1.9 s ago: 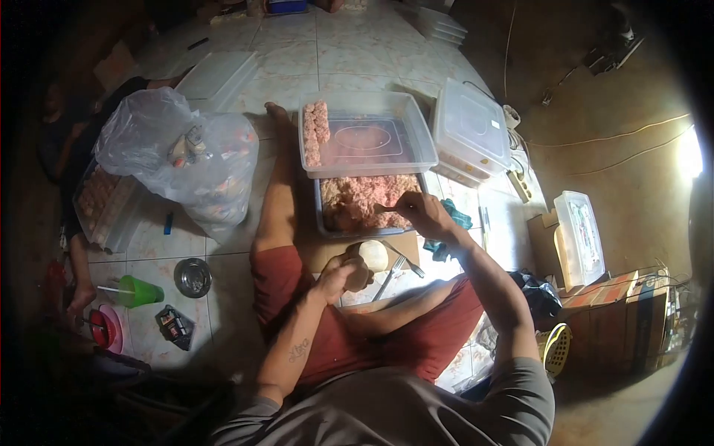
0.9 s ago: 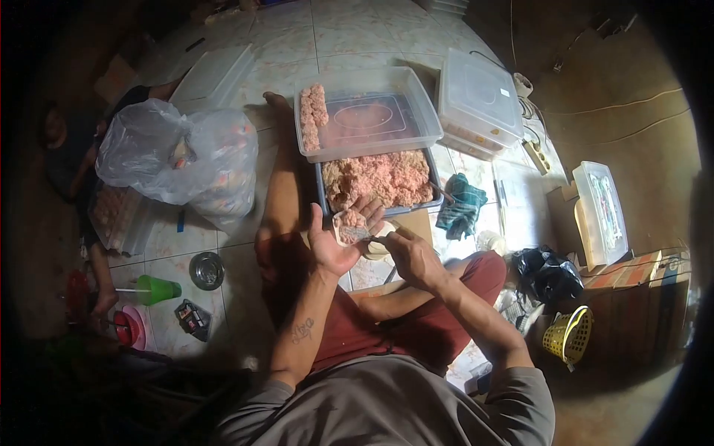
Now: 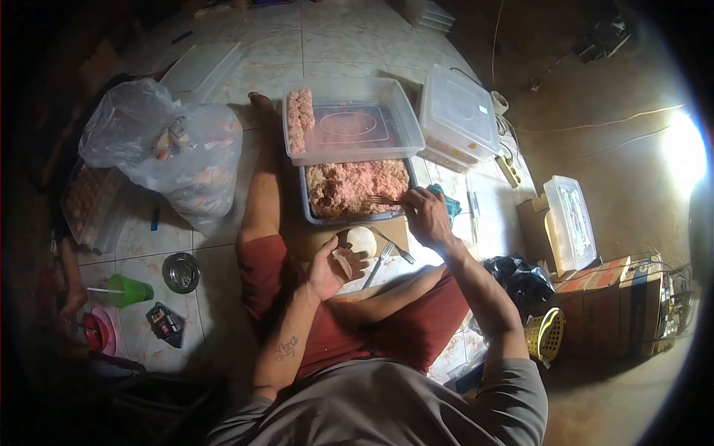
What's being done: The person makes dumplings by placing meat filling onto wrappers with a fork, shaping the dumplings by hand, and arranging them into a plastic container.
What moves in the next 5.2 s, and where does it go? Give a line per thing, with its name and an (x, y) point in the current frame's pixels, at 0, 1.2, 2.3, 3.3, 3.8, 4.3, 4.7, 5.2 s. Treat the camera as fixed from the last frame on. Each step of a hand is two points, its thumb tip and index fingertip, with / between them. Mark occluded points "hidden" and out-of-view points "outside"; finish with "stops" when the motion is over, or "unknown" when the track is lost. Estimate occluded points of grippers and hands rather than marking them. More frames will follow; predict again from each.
metal fork with dark handle: (386, 201) (286, 228) (387, 208) (358, 228) (361, 239) (398, 247) (358, 251) (359, 232)
dumpling wrapper with meat filling: (343, 264) hidden (349, 266) (330, 241) (304, 236) (288, 235) (329, 245) (354, 262)
left hand: (335, 236)/(357, 248) (323, 255)/(340, 250) (332, 241)/(359, 247) (304, 214)/(341, 215) (282, 213)/(312, 213) (263, 213)/(300, 211) (297, 216)/(337, 212) (336, 218)/(357, 218)
right hand: (407, 203)/(405, 203) (299, 236)/(295, 234) (401, 204)/(405, 209) (385, 241)/(370, 223) (378, 256)/(377, 256) (421, 251)/(417, 242) (381, 260)/(370, 251) (360, 255)/(352, 251)

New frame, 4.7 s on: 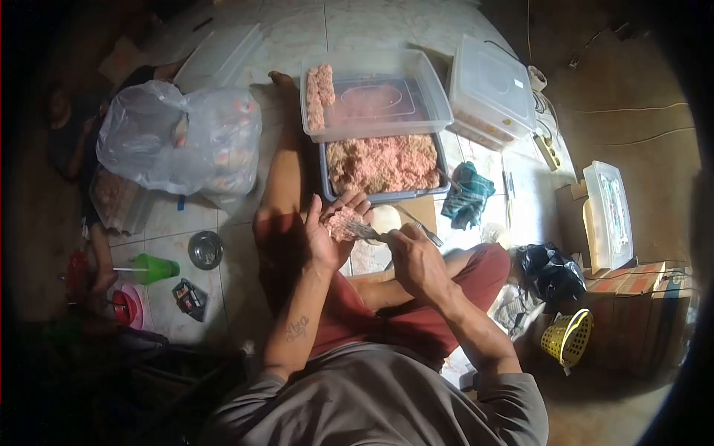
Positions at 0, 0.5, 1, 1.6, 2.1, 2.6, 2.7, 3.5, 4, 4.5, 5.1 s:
metal fork with dark handle: (370, 233) (370, 214) (387, 224) (391, 230) (394, 232) (375, 236) (377, 232) (395, 240) (400, 230) (403, 180) (398, 221)
dumpling wrapper with meat filling: (344, 225) (364, 246) (347, 209) (349, 210) (334, 206) (356, 224) (351, 218) (350, 220) (352, 219) stops
left hand: (310, 196)/(353, 190) (343, 198)/(372, 197) (362, 225)/(359, 205) (375, 221)/(363, 198) (378, 218)/(355, 199) (386, 242)/(375, 220) (381, 231)/(367, 216) (378, 238)/(363, 204) (377, 241)/(365, 216) (379, 227)/(367, 217) (378, 239)/(369, 212)
right hand: (395, 245)/(384, 233) (369, 238)/(364, 234) (392, 240)/(384, 244) (393, 246)/(380, 245) (399, 244)/(389, 247) (379, 248)/(369, 243) (391, 242)/(382, 235) (398, 255)/(387, 251) (418, 245)/(412, 235) (416, 193)/(416, 189) (425, 231)/(421, 226)

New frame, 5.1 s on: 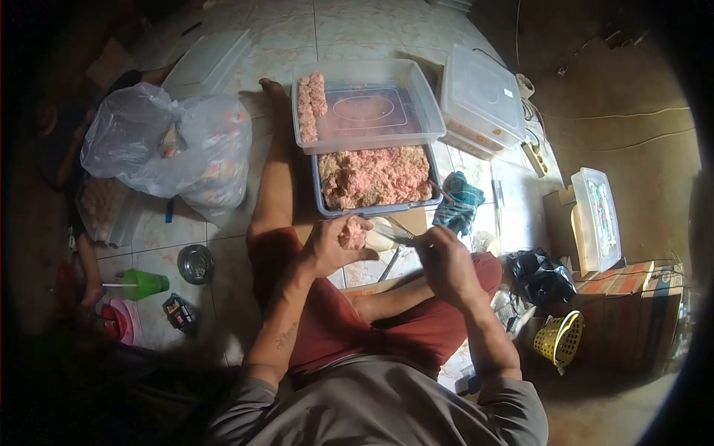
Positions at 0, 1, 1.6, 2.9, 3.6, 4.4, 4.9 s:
metal fork with dark handle: (397, 237) (400, 229) (378, 236) (399, 185) (404, 186) (409, 188) (429, 167)
dumpling wrapper with meat filling: (353, 233) (343, 235) (349, 231) (349, 225) (325, 115) stops
left hand: (377, 255)/(366, 227) (373, 247)/(356, 238) (371, 241)/(356, 227) (376, 240)/(360, 225) (292, 176)/(289, 172) (316, 188)/(315, 189) (372, 244)/(371, 244)
right hand: (424, 247)/(419, 242) (410, 232)/(407, 229) (395, 245)/(395, 244) (413, 189)/(414, 186) (326, 109)/(332, 100) (400, 135)/(408, 141) (427, 172)/(431, 180)

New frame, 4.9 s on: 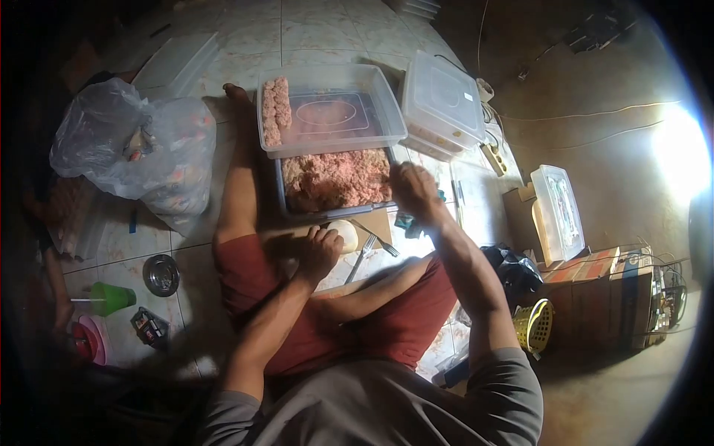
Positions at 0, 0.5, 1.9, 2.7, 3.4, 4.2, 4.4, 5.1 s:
metal fork with dark handle: (393, 167) (382, 183) (326, 248) (344, 230) (326, 251) (327, 266) (331, 229) (321, 255)
dumpling wrapper with meat filling: (343, 234) (336, 239) (305, 238) (315, 244) (303, 253) (309, 250) (303, 252) (299, 241)
left hand: (337, 246)/(336, 246) (336, 236)/(331, 235) (274, 216)/(315, 210) (288, 212)/(332, 216) (277, 229)/(307, 228) (281, 228)/(313, 225) (280, 233)/(305, 234) (262, 224)/(297, 216)
right hand: (390, 173)/(394, 180) (390, 191)/(386, 188) (346, 257)/(335, 252) (363, 224)/(355, 221) (346, 263)/(342, 256) (345, 273)/(342, 269) (347, 237)/(344, 230) (340, 261)/(336, 255)

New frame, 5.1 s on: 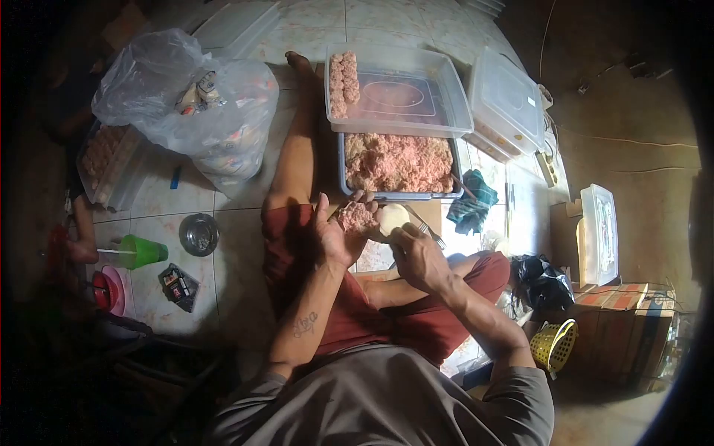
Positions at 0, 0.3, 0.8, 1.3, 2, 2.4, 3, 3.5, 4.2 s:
metal fork with dark handle: (380, 236) (392, 239) (408, 215) (389, 237) (392, 234) (392, 247) (402, 245) (404, 240) (431, 194)
dumpling wrapper with meat filling: (356, 219) (365, 231) (394, 242) (366, 215) (362, 214) (365, 219) (365, 229) stops
left hand: (320, 196)/(359, 194) (337, 199)/(381, 208) (367, 207)/(387, 200) (391, 225)/(380, 212) (396, 232)/(372, 208) (393, 234)/(377, 209) (389, 241)/(372, 214) (388, 247)/(378, 223) (393, 243)/(376, 230)
right hand: (397, 245)/(393, 239) (416, 247)/(408, 238) (407, 239)/(394, 231) (397, 242)/(390, 247) (406, 244)/(402, 240) (398, 261)/(384, 260) (403, 262)/(392, 259) (425, 255)/(421, 244) (445, 200)/(439, 197)

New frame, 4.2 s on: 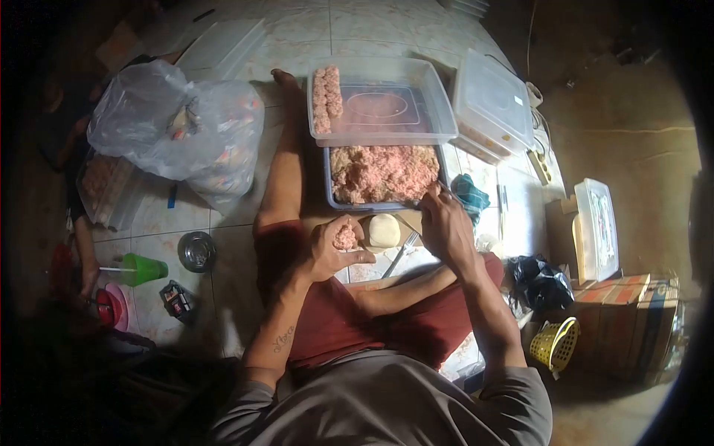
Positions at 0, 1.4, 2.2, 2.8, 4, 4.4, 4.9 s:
metal fork with dark handle: (414, 203) (402, 218) (361, 202) (361, 238) (429, 205) hidden hidden
dumpling wrapper with meat filling: (346, 237) (357, 233) (348, 256) (342, 233) (344, 225) (355, 174) (326, 107)
left hand: (376, 254)/(359, 242) (382, 241)/(369, 229) (372, 272)/(358, 265) (364, 237)/(347, 229) (373, 237)/(357, 215) (341, 177)/(347, 163) (390, 248)/(385, 241)
right hand: (428, 208)/(422, 206) (424, 225)/(417, 220) (371, 200)/(369, 195) (384, 248)/(380, 245) (440, 213)/(438, 216) (381, 166)/(387, 147) (349, 109)/(349, 112)

